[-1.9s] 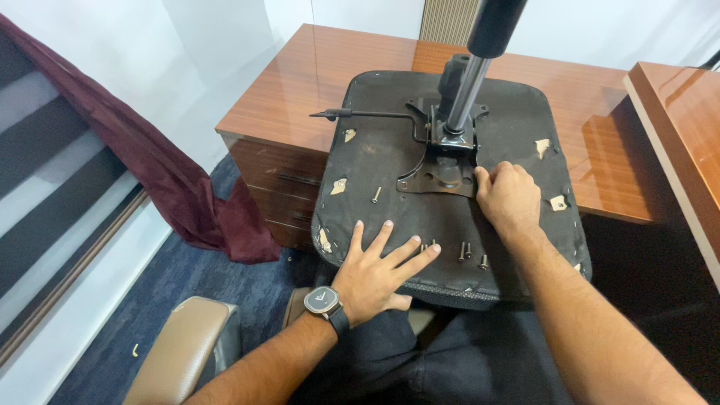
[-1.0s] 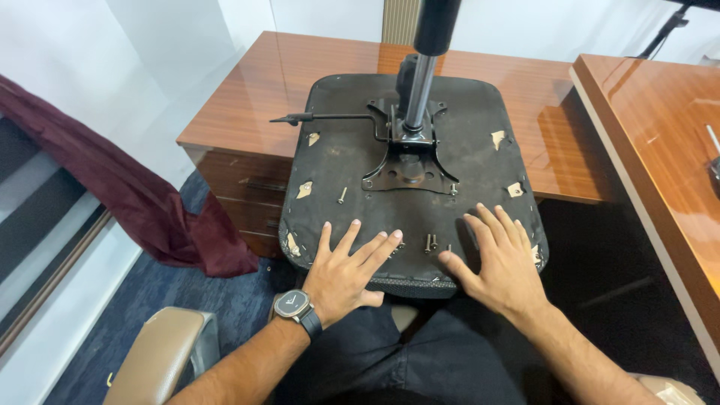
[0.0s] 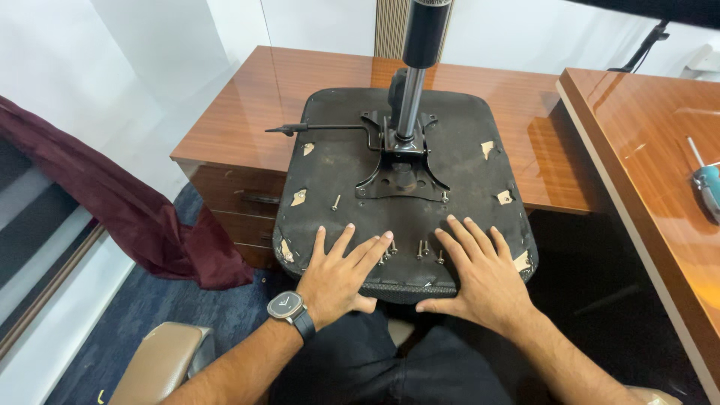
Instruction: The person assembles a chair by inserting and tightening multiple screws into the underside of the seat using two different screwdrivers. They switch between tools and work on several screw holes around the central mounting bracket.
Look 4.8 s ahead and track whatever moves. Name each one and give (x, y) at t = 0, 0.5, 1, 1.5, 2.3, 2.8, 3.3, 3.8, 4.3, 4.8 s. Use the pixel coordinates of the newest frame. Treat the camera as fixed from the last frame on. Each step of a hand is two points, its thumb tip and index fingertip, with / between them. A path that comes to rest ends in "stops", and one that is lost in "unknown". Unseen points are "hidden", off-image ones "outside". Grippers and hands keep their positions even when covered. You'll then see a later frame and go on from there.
upturned black office chair: (403, 189) (404, 193) (402, 191) (401, 185) (406, 164) (408, 161) (406, 165) (402, 190) stops
left hand: (371, 308)/(388, 234) (372, 307)/(387, 233) (369, 302)/(383, 229) (372, 301)/(383, 228) (370, 318)/(373, 251) (368, 327)/(365, 261) (383, 301)/(370, 235) (370, 305)/(372, 245) (360, 291)/(370, 247) (380, 297)/(369, 245)
right hand: (419, 312)/(441, 227) (420, 309)/(444, 228) (418, 308)/(442, 230) (418, 296)/(442, 222) (425, 281)/(448, 220) (435, 288)/(456, 233) (407, 282)/(442, 220) (405, 302)/(431, 232) (423, 300)/(434, 226) (413, 299)/(431, 226)

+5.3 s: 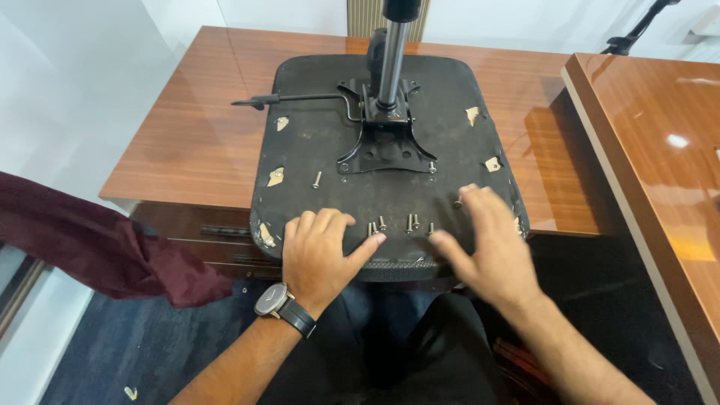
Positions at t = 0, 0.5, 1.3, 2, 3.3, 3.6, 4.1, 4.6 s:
black-handled screwdriver: hidden outside outside outside (459, 176) (456, 186) (469, 185) (530, 176)
silver screw: (409, 223) (409, 223) (409, 223) (409, 223) (409, 223) (409, 223) (409, 223) (438, 192)
left hand: (379, 238)/(352, 224) (399, 230)/(354, 184) (532, 271)/(517, 213) (496, 254)/(477, 200) (340, 240)/(325, 210) (341, 242)/(330, 219) (341, 242)/(329, 220) (371, 244)/(354, 221)
right hand: (437, 240)/(467, 192) (630, 221)/(656, 216) outside outside (441, 174)/(439, 157) (439, 183)/(445, 164) (456, 183)/(458, 165) (512, 168)/(520, 148)

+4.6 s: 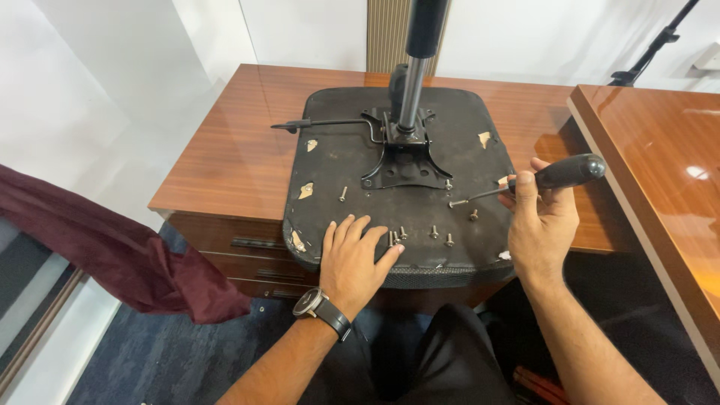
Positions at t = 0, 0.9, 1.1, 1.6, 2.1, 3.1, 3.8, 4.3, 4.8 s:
black-handled screwdriver: (542, 179) (520, 183) (519, 185) (513, 199) (520, 186) (530, 147) (440, 182) (442, 184) (448, 178)
silver screw: (390, 239) (381, 234) (380, 239) (381, 238) (361, 219) (367, 193) hidden hidden hidden
silver screw: (458, 202) (465, 204) (468, 206) (462, 195) (459, 178) stops
left hand: (399, 248)/(381, 229) (377, 231)/(375, 225) (375, 229)/(371, 222) (380, 236)/(375, 233) (372, 213)/(368, 212) (371, 192)/(371, 189) (380, 193)/(379, 192) (381, 195)/(380, 191) (377, 189)/(380, 177)
right hand: (525, 177)/(531, 161) (493, 187)/(502, 177) (491, 186)/(496, 179) (486, 189)/(482, 193) (488, 172)/(490, 165) (508, 145)/(514, 167) (441, 187)/(439, 177) (443, 190)/(443, 180) (450, 185)/(448, 167)

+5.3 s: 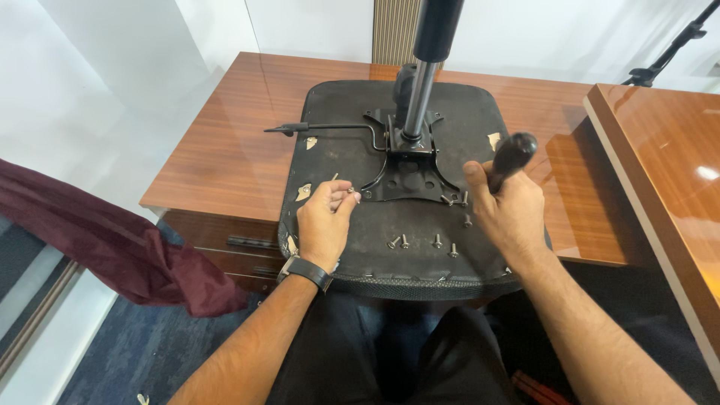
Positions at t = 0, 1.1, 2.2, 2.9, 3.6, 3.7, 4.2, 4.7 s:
black-handled screwdriver: (503, 169) (447, 216) (441, 219) (448, 217) (451, 213) (450, 214) (447, 217) (448, 208)
silver screw: (351, 192) (358, 195) (355, 189) (336, 186) (316, 183) (317, 183) (338, 190) (367, 187)
left hand: (356, 194)/(349, 184) (360, 197)/(352, 190) (360, 191)/(348, 191) (329, 186)/(320, 189) (321, 180)/(314, 185) (323, 179)/(315, 184) (346, 188)/(336, 188) (370, 189)/(368, 181)
right hand: (468, 162)/(477, 184) (438, 199)/(445, 196) (431, 205)/(435, 189) (441, 199)/(445, 184) (441, 197)/(444, 186) (439, 198)/(443, 187) (439, 199)/(443, 188) (429, 188)/(442, 180)

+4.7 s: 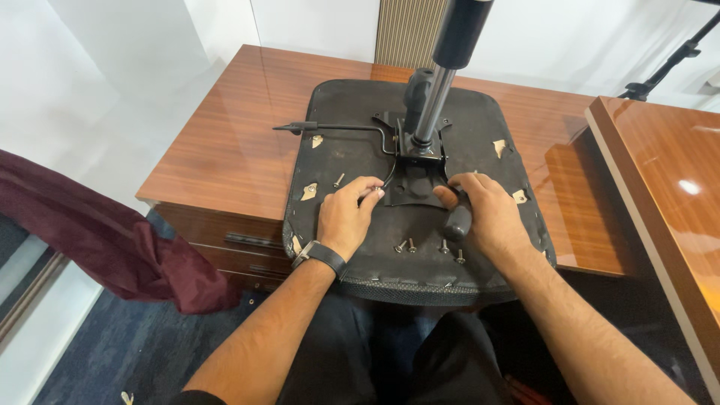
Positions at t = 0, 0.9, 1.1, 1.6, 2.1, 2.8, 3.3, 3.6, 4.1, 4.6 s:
black-handled screwdriver: (459, 214) (474, 167) (461, 159) (448, 154) (437, 145) (431, 134) (435, 131) (434, 137) (424, 129) (423, 126)
right hand: (440, 194)/(453, 186) (431, 180)/(433, 165) (416, 173)/(417, 170) (405, 168)/(409, 163) (400, 168)/(409, 154) (401, 168)/(408, 148) (406, 166)/(417, 137) (405, 169)/(410, 135) (400, 166)/(407, 137) (399, 164)/(407, 138)

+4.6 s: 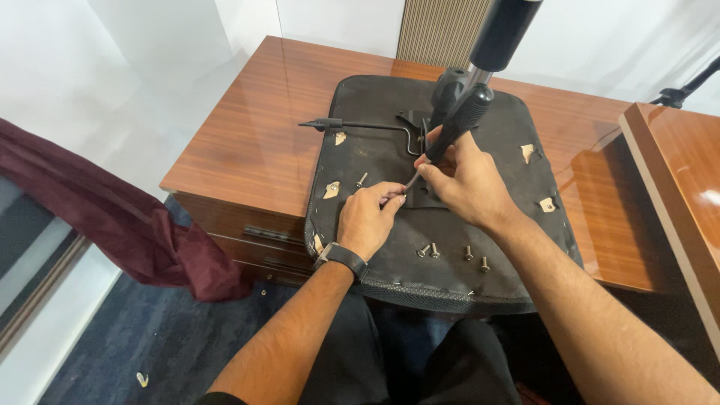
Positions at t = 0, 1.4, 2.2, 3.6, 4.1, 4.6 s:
black-handled screwdriver: (452, 129) (420, 139) (429, 129) (402, 152) (425, 136) (439, 132)
right hand: (425, 167)/(434, 140) (409, 156)/(415, 148) (420, 155)/(426, 155) (405, 176)/(401, 152) (412, 162)/(431, 154) (427, 160)/(432, 147)

